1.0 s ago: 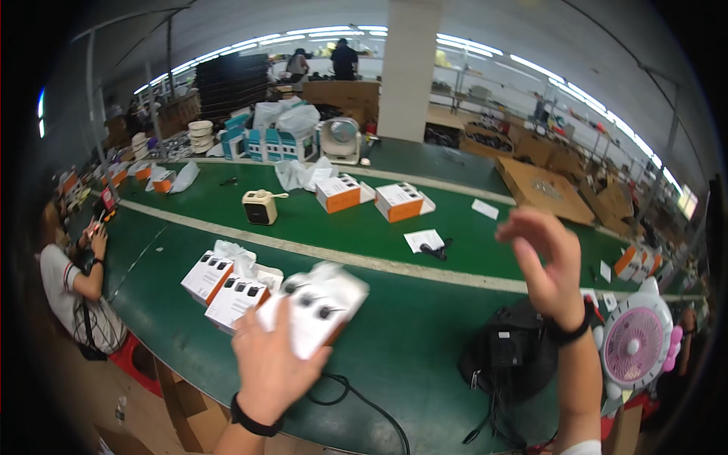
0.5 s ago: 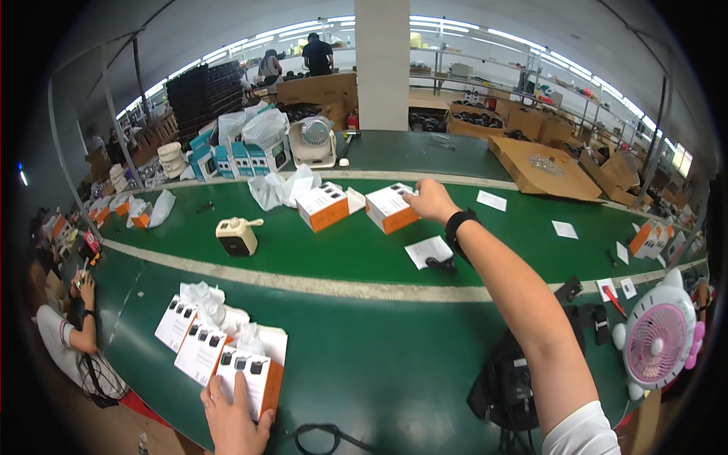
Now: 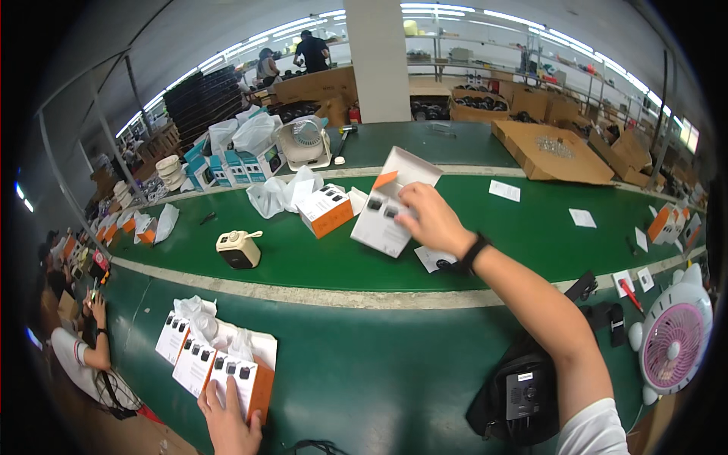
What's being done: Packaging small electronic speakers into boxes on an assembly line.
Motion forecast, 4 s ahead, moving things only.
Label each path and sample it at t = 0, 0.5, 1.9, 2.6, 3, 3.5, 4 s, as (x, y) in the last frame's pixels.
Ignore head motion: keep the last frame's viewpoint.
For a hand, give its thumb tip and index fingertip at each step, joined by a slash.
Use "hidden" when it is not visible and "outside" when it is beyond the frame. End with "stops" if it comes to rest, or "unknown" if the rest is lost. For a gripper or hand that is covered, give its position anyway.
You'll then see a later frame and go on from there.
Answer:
white and orange product box: (242, 381) (222, 380) stops
white and orange product box: (389, 216) (358, 412) (269, 388) stops
white plastic bag: (267, 197) (267, 197) (267, 197) (305, 200) (324, 390) (354, 405) (356, 417)
white plastic bag: (304, 185) (304, 185) (304, 185) (360, 198) (387, 319) (428, 359) (458, 327)
left hand: (256, 420)/(227, 384) outside/(291, 406) (235, 440)/(217, 409) (232, 433)/(216, 408) (226, 432)/(213, 414) (368, 444)/(360, 414) (369, 445)/(367, 435)
right hand: (400, 220)/(406, 208) outside/(410, 452) (324, 191)/(342, 167) (366, 194)/(366, 187) (417, 365)/(400, 355) (440, 417)/(429, 381) (379, 438)/(368, 401)

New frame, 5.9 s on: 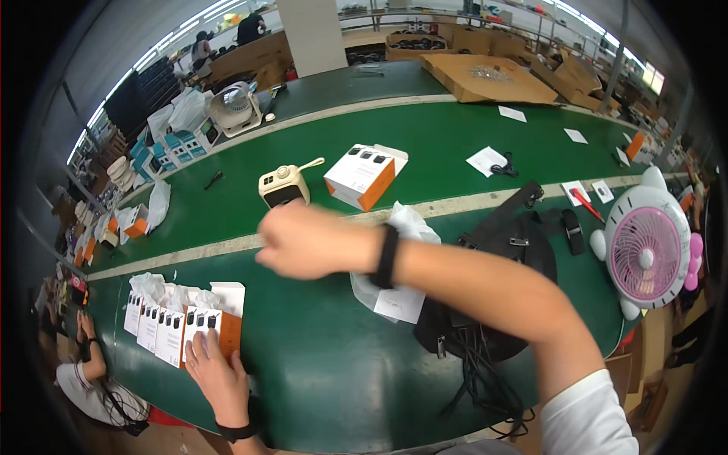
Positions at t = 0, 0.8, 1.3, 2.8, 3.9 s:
white and orange product box: (361, 176) (361, 176) (361, 176) (436, 158) (386, 188)
white plastic bag: (398, 245) (328, 274) (338, 304) (513, 148) (383, 184)
cream portable speaker: (283, 188) (320, 188) (415, 253) (510, 186) (379, 202)
left hand: (227, 353)/(206, 330) (292, 249)/(286, 256) (309, 249)/(315, 257) (422, 177)/(421, 163) (374, 215)/(377, 190)
right hand: (268, 253)/(284, 252) (311, 196)/(307, 171) (380, 302)/(389, 202) (538, 164)/(533, 131) (488, 158)/(483, 139)

